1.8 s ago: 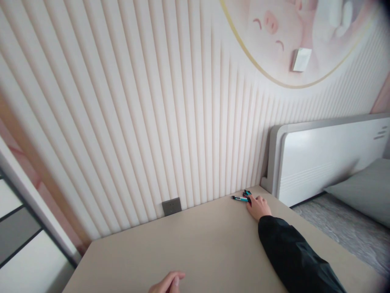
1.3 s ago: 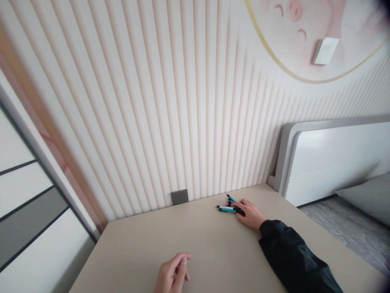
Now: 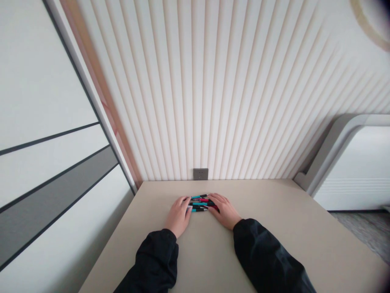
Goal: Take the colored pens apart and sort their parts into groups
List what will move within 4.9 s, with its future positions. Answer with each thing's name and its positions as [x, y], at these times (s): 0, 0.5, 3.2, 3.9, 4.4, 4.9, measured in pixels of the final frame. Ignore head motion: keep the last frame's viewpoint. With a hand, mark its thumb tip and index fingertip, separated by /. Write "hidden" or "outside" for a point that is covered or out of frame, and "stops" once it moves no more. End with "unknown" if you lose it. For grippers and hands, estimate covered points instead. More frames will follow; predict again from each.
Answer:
teal pen barrel: hidden hidden [220, 217] [203, 222] [205, 222] [209, 223]
black pen grip section: hidden hidden [225, 216] [209, 221] [212, 221] [214, 223]
left hand: [191, 208]/[193, 199] [195, 214]/[201, 207] [214, 220]/[217, 216] [203, 222]/[202, 220] [208, 223]/[206, 222] [209, 225]/[209, 225]
right hand: [212, 208]/[208, 199] [224, 216]/[219, 208] [229, 219]/[227, 214] [215, 219]/[211, 220] [218, 222]/[214, 217] [218, 222]/[213, 221]

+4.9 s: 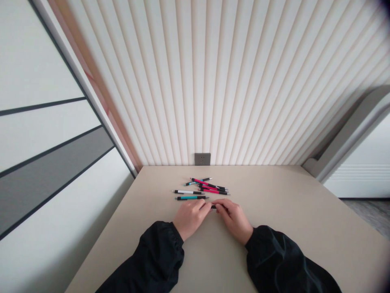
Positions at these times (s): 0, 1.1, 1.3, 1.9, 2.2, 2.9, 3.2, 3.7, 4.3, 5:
black pen grip section: [214, 207] [234, 196] [237, 199] [231, 203] [231, 203] [252, 190] [250, 189] [251, 189] hidden hidden
thin white ink refill: hidden [211, 198] [211, 199] [213, 201] [213, 201] [215, 200] [215, 203] stops
small pen spring: hidden [217, 197] [218, 197] [220, 200] [220, 199] [241, 183] [242, 183] [243, 185] [243, 185] [247, 183]
left hand: [209, 208]/[208, 208] [201, 204]/[204, 204] [202, 204]/[205, 204] [204, 205]/[206, 204] [202, 205]/[206, 203] [204, 205]/[205, 204] [205, 207]/[205, 207] [205, 208]/[205, 210] [205, 207]/[204, 209] [206, 208]/[201, 212]
right hand: [218, 206]/[213, 204] [235, 195]/[233, 192] [232, 198]/[227, 195] [223, 200]/[221, 201] [223, 200]/[221, 202] [244, 185]/[243, 186] [247, 182]/[245, 185] [250, 182]/[247, 181] [245, 185]/[244, 181] [251, 185]/[249, 187]

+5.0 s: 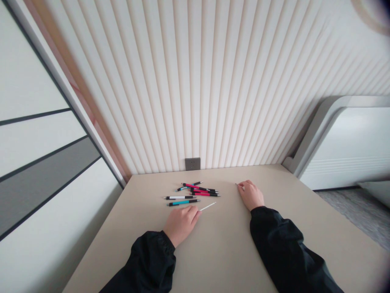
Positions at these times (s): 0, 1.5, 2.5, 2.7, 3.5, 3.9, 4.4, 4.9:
thin white ink refill: [208, 207] [250, 174] [243, 171] [244, 171] [247, 176] stops
small pen spring: [236, 184] [245, 176] stops
left hand: [199, 212]/[195, 217] [198, 208]/[195, 212] [201, 210]/[198, 215] [202, 212]/[198, 217] [200, 213]/[199, 213] [198, 211]/[197, 210] [200, 214]/[201, 210] [201, 215]/[204, 211]
right hand: [240, 185]/[239, 188] [256, 180]/[255, 184] [246, 174]/[247, 178] [246, 173]/[248, 176] [206, 207]/[199, 200] [209, 202]/[205, 212] [208, 206]/[207, 219] [209, 203]/[209, 224]

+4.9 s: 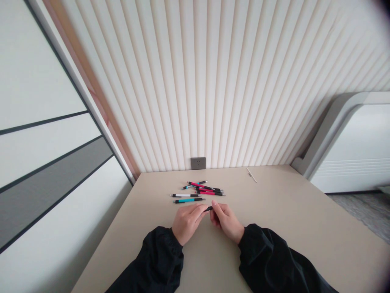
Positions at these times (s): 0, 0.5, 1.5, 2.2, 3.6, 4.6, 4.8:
thin white ink refill: [252, 175] [252, 175] [252, 175] [252, 175] [252, 175] [248, 171] [245, 172]
left hand: [206, 212]/[209, 209] [206, 213]/[204, 217] [204, 210]/[206, 210] [204, 210]/[205, 211] [203, 208]/[202, 213] [214, 194]/[209, 187] [211, 192]/[206, 188]
right hand: [214, 201]/[213, 221] [212, 206]/[211, 217] [213, 207]/[208, 203] [211, 207]/[209, 210] [212, 207]/[209, 204] [251, 173]/[251, 175] [249, 174]/[250, 177]

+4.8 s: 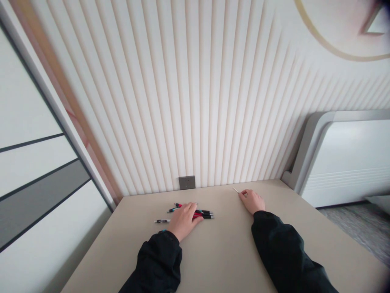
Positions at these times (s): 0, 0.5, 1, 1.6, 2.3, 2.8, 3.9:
bunch of colored pens: [191, 212] [181, 211] [178, 210] [176, 215] stops
black pen grip section: hidden hidden hidden [194, 236] [195, 233] [196, 234] [220, 202]
thin white ink refill: [236, 191] [220, 201] [231, 198] [223, 203] [227, 200] hidden [228, 210]
left hand: [201, 218]/[196, 213] [186, 215]/[181, 213] [187, 217]/[185, 215] [195, 239]/[191, 242] [193, 237]/[196, 228] [194, 237]/[197, 232] [189, 232]/[193, 217]
right hand: [241, 194]/[242, 196] [227, 202]/[227, 205] [237, 200]/[237, 204] [223, 205]/[222, 206] [232, 202]/[233, 204] [218, 200]/[219, 204] [226, 208]/[225, 206]

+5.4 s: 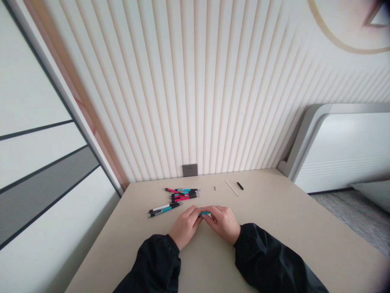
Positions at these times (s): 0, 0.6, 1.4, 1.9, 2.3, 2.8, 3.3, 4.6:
left hand: [201, 216]/[205, 212] [198, 212]/[197, 201] [196, 209]/[196, 202] [198, 213]/[200, 206] stops
right hand: [205, 216]/[202, 212] [204, 219]/[203, 220] [220, 201]/[213, 199] [222, 202]/[219, 205] [233, 191]/[231, 191] [254, 186]/[252, 184] [252, 187]/[248, 185] [230, 215]/[224, 213]

